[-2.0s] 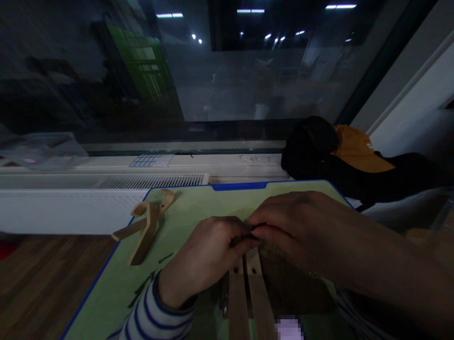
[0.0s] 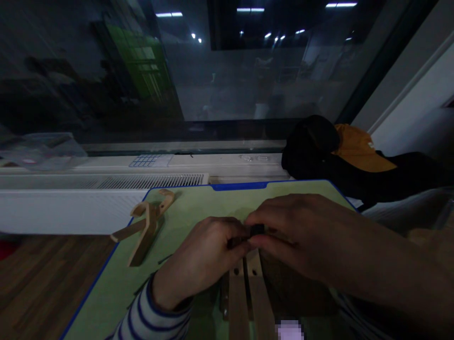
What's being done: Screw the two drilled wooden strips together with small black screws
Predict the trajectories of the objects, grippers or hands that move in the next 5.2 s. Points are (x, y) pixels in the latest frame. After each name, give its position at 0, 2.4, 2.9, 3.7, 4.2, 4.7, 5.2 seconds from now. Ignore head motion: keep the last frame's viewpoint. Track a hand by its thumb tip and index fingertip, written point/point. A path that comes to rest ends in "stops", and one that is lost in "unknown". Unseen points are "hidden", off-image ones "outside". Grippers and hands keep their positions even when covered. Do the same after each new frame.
left hand: (250, 242)/(251, 251) (246, 232)/(267, 229) (248, 233)/(270, 224) (252, 239)/(252, 246) (253, 238)/(253, 247) (256, 237)/(255, 250) (252, 237)/(250, 249)

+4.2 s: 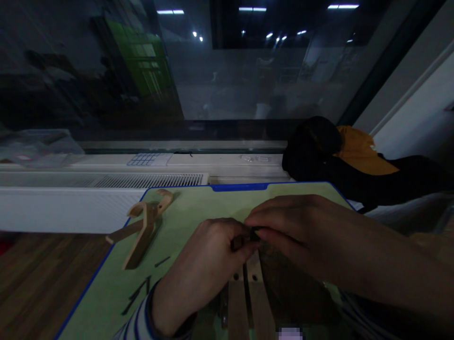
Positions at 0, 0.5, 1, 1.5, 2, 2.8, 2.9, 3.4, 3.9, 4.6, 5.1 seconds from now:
right hand: (263, 233)/(255, 241) (259, 231)/(249, 232) (255, 236)/(245, 232) (262, 233)/(245, 233) (259, 234)/(256, 233) (260, 236)/(243, 233) (260, 236)/(247, 237) (256, 237)/(255, 234) (264, 238)/(245, 232) (261, 238)/(253, 239) (258, 237)/(253, 238)

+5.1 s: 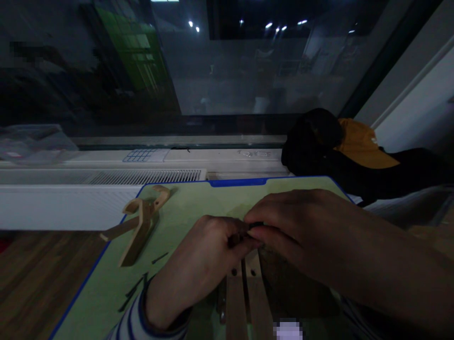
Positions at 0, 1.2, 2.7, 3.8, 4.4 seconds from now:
left hand: (253, 238)/(252, 249) (243, 253)/(250, 256) (255, 239)/(251, 241) stops

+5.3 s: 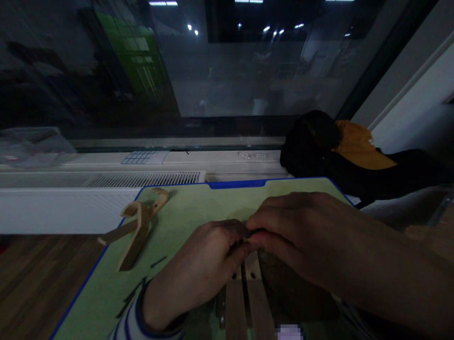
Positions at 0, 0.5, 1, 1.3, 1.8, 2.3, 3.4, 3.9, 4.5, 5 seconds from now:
left hand: (254, 245)/(257, 252) (250, 241)/(249, 252) (253, 242)/(250, 249) (252, 243)/(252, 253) (254, 241)/(253, 253) (254, 242)/(249, 250) (251, 241)/(246, 250) (251, 243)/(248, 256) (256, 242)/(256, 249) (255, 242)/(253, 243)
right hand: (258, 240)/(254, 239) (256, 239)/(243, 231) (262, 235)/(250, 235) (256, 240)/(251, 238) (257, 244)/(240, 236) (258, 240)/(254, 245) (260, 239)/(243, 242) (251, 240)/(249, 240) (261, 236)/(241, 231) (263, 235)/(252, 238)

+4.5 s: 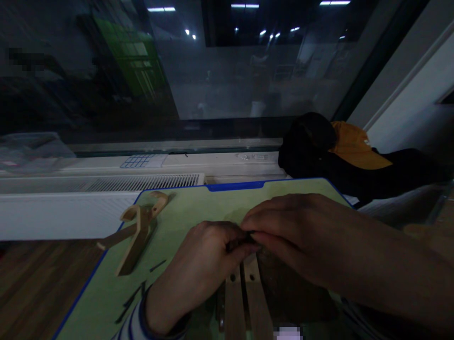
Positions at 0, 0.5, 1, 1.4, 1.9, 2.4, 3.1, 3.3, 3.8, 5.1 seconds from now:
small black screwdriver tool: (250, 233) (251, 236) (253, 232) (250, 224) (253, 227) (252, 230) (250, 229) (248, 233) (247, 235) (249, 243)
left hand: (254, 244)/(254, 251) (254, 243)/(252, 245) (253, 243)/(250, 247) (252, 242)/(245, 246) (254, 241)/(247, 247) (250, 244)/(246, 252) (246, 242)/(246, 249) (248, 244)/(245, 251) (249, 246)/(247, 255) (248, 235)/(261, 243)
right hand: (259, 238)/(239, 233) (261, 237)/(250, 240) (259, 235)/(246, 235) (254, 230)/(244, 228) (254, 236)/(240, 229) (252, 238)/(242, 236) (252, 241)/(238, 235) (254, 241)/(244, 243) (252, 242)/(245, 242) (282, 247)/(241, 246)

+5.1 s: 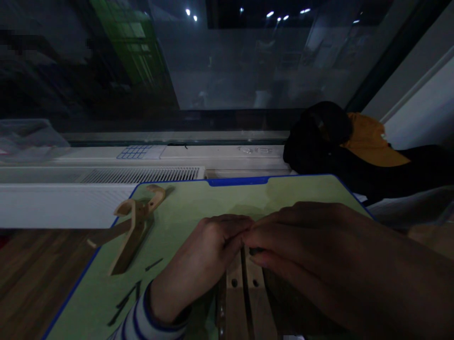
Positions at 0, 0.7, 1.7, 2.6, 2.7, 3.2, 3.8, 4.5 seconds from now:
small black screwdriver tool: (255, 250) (255, 250) (253, 242) (256, 240) (255, 237) (257, 243) (260, 247) hidden
left hand: (252, 237)/(267, 247) (252, 235)/(273, 237) (261, 251)/(270, 259) (253, 249)/(258, 261) (255, 250)/(256, 256) (257, 250)/(253, 256) (238, 283)/(253, 276) (243, 321)/(258, 290)
right hand: (294, 256)/(246, 254) (269, 246)/(238, 248) (258, 252)/(248, 248) (261, 254)/(262, 262) (264, 251)/(262, 257) (264, 254)/(252, 254) (259, 253)/(244, 247) (276, 256)/(256, 249)

